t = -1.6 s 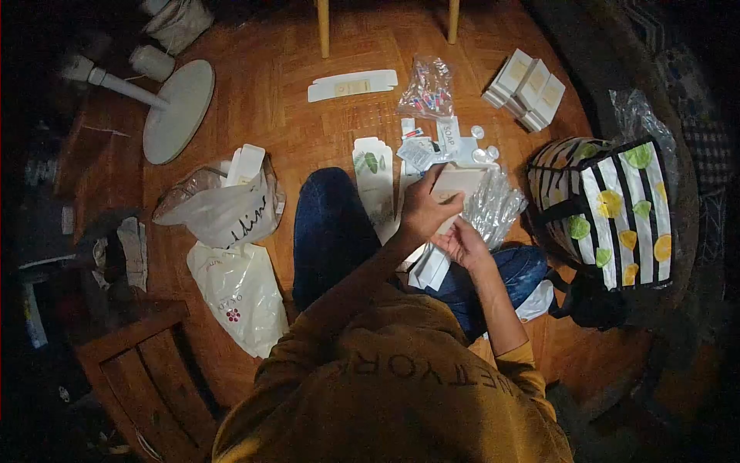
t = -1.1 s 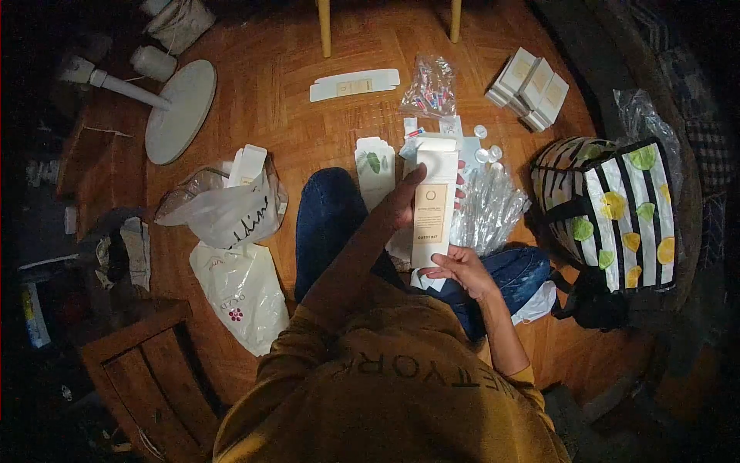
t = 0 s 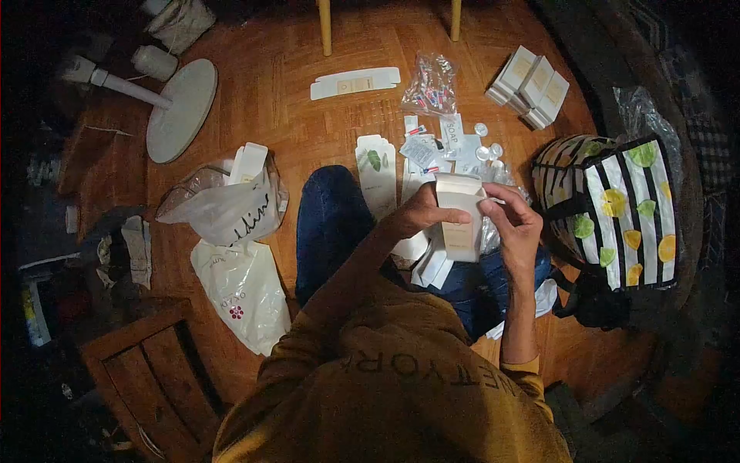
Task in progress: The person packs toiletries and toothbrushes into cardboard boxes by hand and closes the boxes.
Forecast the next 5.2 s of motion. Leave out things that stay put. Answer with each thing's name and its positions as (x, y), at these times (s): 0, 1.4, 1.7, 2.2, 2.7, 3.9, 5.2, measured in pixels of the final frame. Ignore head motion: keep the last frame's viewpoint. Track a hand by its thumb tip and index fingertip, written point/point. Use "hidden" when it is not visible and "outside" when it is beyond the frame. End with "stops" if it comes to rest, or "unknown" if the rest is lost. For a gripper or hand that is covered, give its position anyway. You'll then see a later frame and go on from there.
stack of flat white cartons: (460, 218) (205, 138) (223, 192) (221, 196) hidden hidden hidden
translucent plastic bag with black script: (225, 206) (206, 211) (206, 216) (231, 211) (228, 211) (219, 199) (219, 199)
white carton with tan label: hidden hidden hidden hidden hidden (423, 231) (443, 254)
left hand: (467, 218)/(473, 194) (220, 237)/(216, 226) (219, 256)/(210, 245) (184, 175)/(184, 171) (143, 209)/(139, 205) (417, 229)/(412, 218) (449, 257)/(479, 243)
right hand: (483, 205)/(485, 189) (216, 167)/(218, 154) (243, 222)/(239, 215) (260, 224)/(255, 219) (384, 207)/(382, 198) (436, 233)/(438, 237) (500, 238)/(509, 223)

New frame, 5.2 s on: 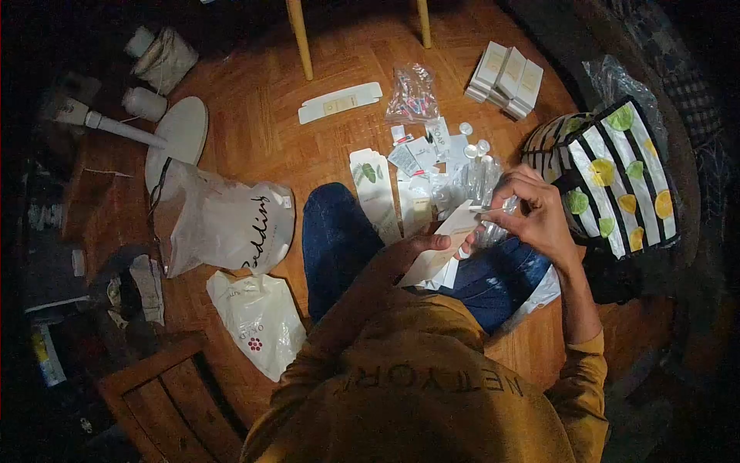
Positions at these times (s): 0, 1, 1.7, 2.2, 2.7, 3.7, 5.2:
white carton with tan label: (442, 244) (439, 211) (455, 243) (455, 263) (455, 268) (458, 273) (424, 203)
left hand: (447, 245)/(476, 231) (438, 180)/(434, 182) (455, 209)/(433, 172) (458, 227)/(459, 209) (456, 236)/(455, 214) (462, 226)/(491, 232) (436, 227)/(401, 181)
right hand: (493, 219)/(498, 203) (450, 239)/(445, 230) (469, 215)/(484, 189) (478, 224)/(481, 219) (482, 226)/(477, 229) (491, 228)/(486, 214) (458, 198)/(451, 195)

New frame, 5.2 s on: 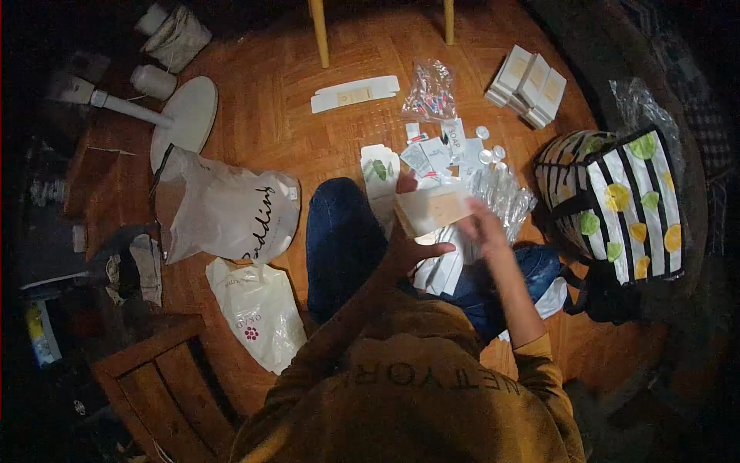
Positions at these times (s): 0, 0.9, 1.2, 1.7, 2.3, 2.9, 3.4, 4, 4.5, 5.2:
white carton with tan label: (435, 210) (436, 205) (439, 211) (443, 202) (417, 202) (434, 210) (442, 211) (454, 202) (454, 208) (401, 207)
small sachet with red mark: hidden hidden hidden hidden (444, 174) (459, 193) hidden hidden hidden hidden
small white-capped bottle: (486, 156) (486, 156) (486, 156) (486, 156) (486, 156) (486, 156) (487, 149) (555, 209) (482, 224) hidden
left hand: (445, 238)/(414, 187) (449, 219)/(423, 183) (450, 224)/(431, 188) (451, 222)/(429, 187) (433, 216)/(398, 187) (448, 224)/(419, 194) (457, 222)/(431, 185) (472, 212)/(437, 175) (475, 217)/(437, 182) (429, 208)/(388, 184)
right hand: (469, 207)/(463, 203) (474, 189)/(478, 186) (464, 189)/(470, 193) (462, 199)/(467, 196) (445, 181)/(445, 170) (473, 186)/(474, 183) (484, 153)/(485, 142) (543, 209)/(572, 220) (465, 236)/(484, 239) (480, 145)/(481, 146)

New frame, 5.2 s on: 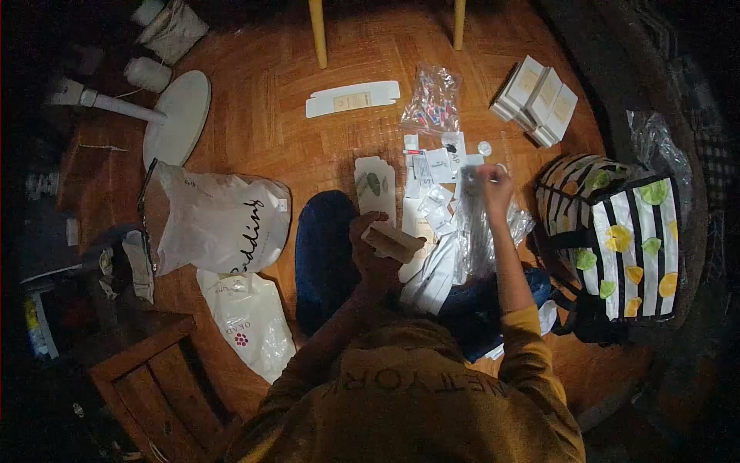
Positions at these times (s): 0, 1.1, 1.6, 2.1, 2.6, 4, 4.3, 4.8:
white carton with tan label: (392, 242) (433, 244) (424, 240) (405, 237) (429, 258) (466, 274) (468, 277) (459, 306)
toothbrush in clear wrapper: hidden hidden hidden (474, 235) (476, 242) (529, 372) (543, 318) (485, 257)
left hand: (422, 242)/(379, 218) (451, 243)/(410, 215) (442, 235)/(395, 209) (419, 235)/(377, 211) (449, 258)/(407, 234) (474, 285)/(440, 247) (486, 291)/(464, 247) (490, 304)/(465, 251)
right hand: (481, 167)/(482, 168) (465, 210)/(473, 195) (447, 192)/(452, 170) (473, 232)/(481, 229) (473, 247)/(483, 247) (475, 344)/(555, 297) (501, 288)/(529, 284) (484, 253)/(488, 248)

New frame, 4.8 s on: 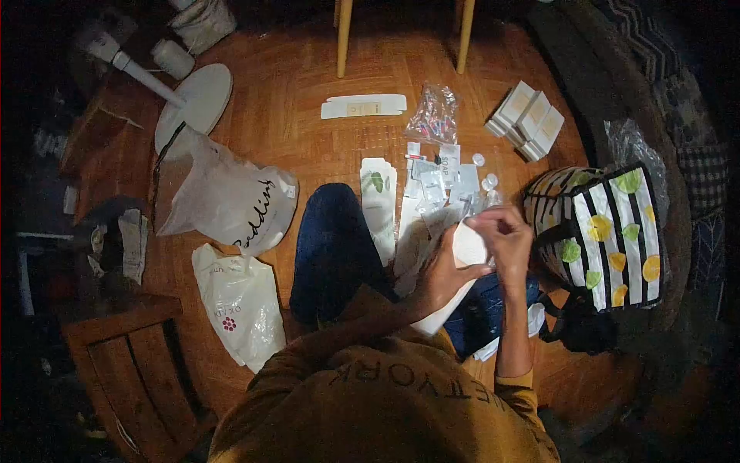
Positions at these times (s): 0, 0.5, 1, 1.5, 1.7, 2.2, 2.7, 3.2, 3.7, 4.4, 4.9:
white carton with tan label: (457, 272) (447, 300) (447, 298) (450, 301) (452, 303) (463, 306) (463, 304) (456, 302) (443, 236) (549, 127) (548, 129)
bunch of long white packets: (426, 281) (426, 281) (426, 281) (426, 281) (426, 281) (426, 281) (426, 281) (426, 281) (426, 281) (426, 281) (430, 265)
left hand: (486, 270)/(462, 222) (457, 262)/(459, 244) (458, 251)/(463, 245) (467, 242)/(469, 231) (463, 243)/(475, 244) (471, 264)/(494, 285) (471, 263)/(494, 284) (473, 260)/(479, 253) (450, 185)/(445, 182) (423, 239)/(415, 225) (431, 268)/(423, 263)
right hand: (479, 220)/(483, 217) (463, 260)/(464, 251) (478, 265)/(494, 253) (497, 262)/(494, 255) (494, 268)/(493, 260) (500, 262)/(494, 257) (499, 258)/(494, 256) (483, 271)/(488, 258) (456, 265)/(481, 242) (533, 145)/(550, 143) (437, 269)/(446, 266)

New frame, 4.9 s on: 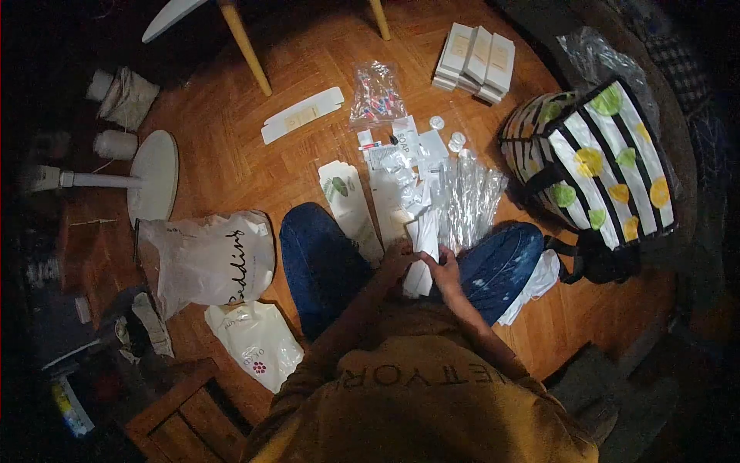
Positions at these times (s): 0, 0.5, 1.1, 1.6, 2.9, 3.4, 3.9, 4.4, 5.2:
white carton with tan label: (391, 216) (391, 216) (399, 242) (393, 223) (408, 248) (423, 278) (387, 214) (401, 218) (430, 268)
bunch of long white packets: (421, 251) (469, 248) (494, 290) (513, 324) stops
left hand: (421, 255)/(414, 252) (429, 254)/(434, 249) (402, 243)/(404, 237) (419, 260)/(411, 233) (404, 229)/(424, 229) (438, 269)/(446, 250) (407, 188)/(397, 182) (387, 190)/(387, 187) (407, 225)/(443, 220)
right hand: (428, 255)/(438, 247) (468, 256)/(485, 242) (513, 281)/(532, 269) (524, 252)/(525, 245) (427, 243)/(429, 236) (442, 259)/(444, 241) (411, 278)/(412, 245) (429, 258)/(422, 250) (451, 245)/(465, 216)

